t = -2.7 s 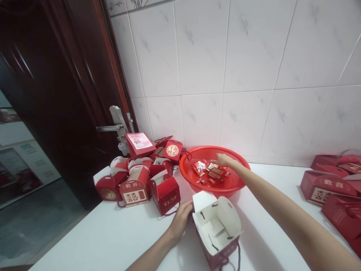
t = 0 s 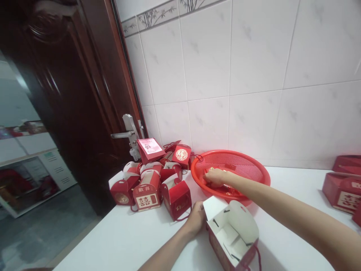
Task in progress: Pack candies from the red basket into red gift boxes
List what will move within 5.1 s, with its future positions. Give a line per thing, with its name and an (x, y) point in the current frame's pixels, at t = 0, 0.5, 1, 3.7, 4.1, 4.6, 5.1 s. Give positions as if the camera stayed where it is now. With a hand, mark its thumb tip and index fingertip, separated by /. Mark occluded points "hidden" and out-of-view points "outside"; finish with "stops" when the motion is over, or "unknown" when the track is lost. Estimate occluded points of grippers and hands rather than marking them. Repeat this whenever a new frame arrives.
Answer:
brown and gold snack packet: hidden hidden hidden (236, 194) (236, 194) (234, 181) (242, 173)
dark red candy with white lettering: hidden hidden hidden hidden hidden (225, 164) (233, 158)
left hand: (217, 204)/(221, 210) (218, 211)/(222, 213) (218, 212)/(221, 206) (220, 213)/(222, 211) (220, 212)/(223, 207) (221, 213)/(224, 205) (203, 214)/(208, 214)

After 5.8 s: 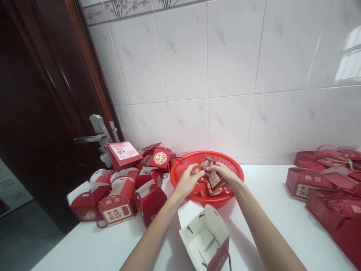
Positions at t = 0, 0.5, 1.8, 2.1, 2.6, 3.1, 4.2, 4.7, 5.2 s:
brown and gold snack packet: (214, 179) (215, 186) (215, 181) stops
dark red candy with white lettering: (207, 163) (204, 170) (208, 166) (207, 167) (205, 167) (204, 168) (204, 172) (208, 174) (207, 175)
left hand: (204, 171)/(199, 164) (210, 183)/(211, 172) (206, 172)/(206, 168) (205, 170)/(203, 168) (204, 169)/(200, 167) (198, 169)/(199, 164) (204, 170)/(199, 169) (207, 172)/(202, 170) (207, 172)/(203, 170)
right hand: (205, 169)/(206, 167) (202, 175)/(202, 174) (204, 166)/(200, 165) (204, 166)/(201, 167) (207, 160)/(202, 165) (208, 175)/(203, 163) (207, 161)/(208, 164) stops

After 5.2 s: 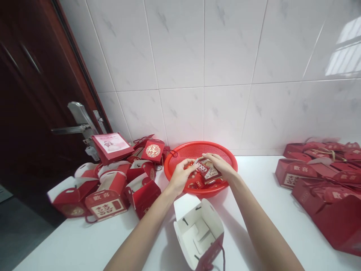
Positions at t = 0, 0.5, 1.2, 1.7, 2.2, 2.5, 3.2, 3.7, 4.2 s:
brown and gold snack packet: (211, 173) (209, 174) (208, 172) (208, 174) (208, 172) (209, 171) (209, 165) (208, 168) (207, 168)
dark red candy with white lettering: (202, 168) (201, 167) (205, 173) (206, 177) (207, 177) (209, 176) (206, 154) (206, 156) (205, 157)
left hand: (202, 165)/(197, 164) (191, 161)/(193, 159) (198, 170)/(191, 155) (201, 165)/(198, 159) (202, 164)/(199, 160) (200, 162)/(197, 163) (200, 164)/(194, 158) (202, 165)/(199, 163) (200, 161)/(198, 164)
right hand: (200, 154)/(203, 158) (199, 167)/(201, 161) (199, 164)/(202, 160) (199, 168)/(199, 159) (199, 167)/(198, 159) (200, 166)/(200, 158) (201, 159)/(203, 152) (199, 161)/(200, 155) (197, 163)/(198, 156)

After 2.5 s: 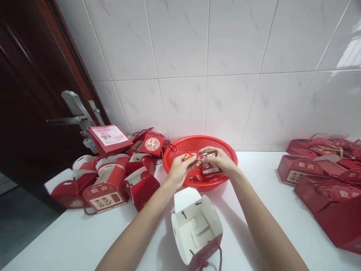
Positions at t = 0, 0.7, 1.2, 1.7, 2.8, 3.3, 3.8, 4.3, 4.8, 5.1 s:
brown and gold snack packet: (210, 166) (210, 160) stops
dark red candy with white lettering: (210, 171) (207, 148) (207, 151) (206, 151) (206, 151) (209, 149) (209, 151) (209, 149) (210, 147) (207, 151)
left hand: (201, 156)/(197, 157) (201, 159)/(195, 152) (202, 160)/(199, 157) (201, 156)/(199, 159) (194, 151)/(193, 155) (193, 152)/(189, 151) (192, 154)/(193, 152) (193, 154)/(194, 154) (196, 152)/(195, 157) (196, 153)/(195, 158)
right hand: (201, 161)/(200, 153) (202, 153)/(204, 147) (200, 156)/(201, 149) (198, 158)/(199, 151) (199, 163)/(199, 151) (202, 161)/(202, 151) (201, 163)/(201, 152) (200, 161)/(201, 150) (200, 160)/(201, 149) (198, 163)/(199, 153)

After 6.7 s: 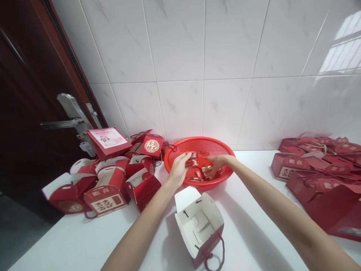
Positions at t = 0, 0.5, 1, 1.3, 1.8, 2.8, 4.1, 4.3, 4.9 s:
brown and gold snack packet: (208, 171) (200, 173) hidden hidden hidden hidden hidden hidden hidden
bunch of red wrapped candies: (192, 160) (193, 160) (191, 161) (192, 161) (200, 158) (192, 158) (191, 157) (191, 156) (191, 159)
red patterned candy packet: hidden (202, 167) (202, 151) (205, 154) (204, 156) (191, 154) (191, 154) (191, 154) (190, 157)
small red wrapped candies: hidden hidden (198, 178) (198, 178) (198, 178) (197, 178) (209, 163) (211, 167) (212, 166)
left hand: (195, 153)/(193, 155) (195, 153)/(193, 156) (191, 152)/(189, 155) (191, 153)/(189, 155) (198, 155)/(198, 156) (185, 149)/(183, 154) (184, 149)/(183, 150) stops
right hand: (213, 176)/(206, 163) (208, 180)/(202, 172) (199, 159)/(200, 160) (202, 162)/(202, 159) (202, 164)/(203, 163) (203, 186)/(191, 177) (214, 163)/(206, 157) (207, 162)/(202, 156) unknown

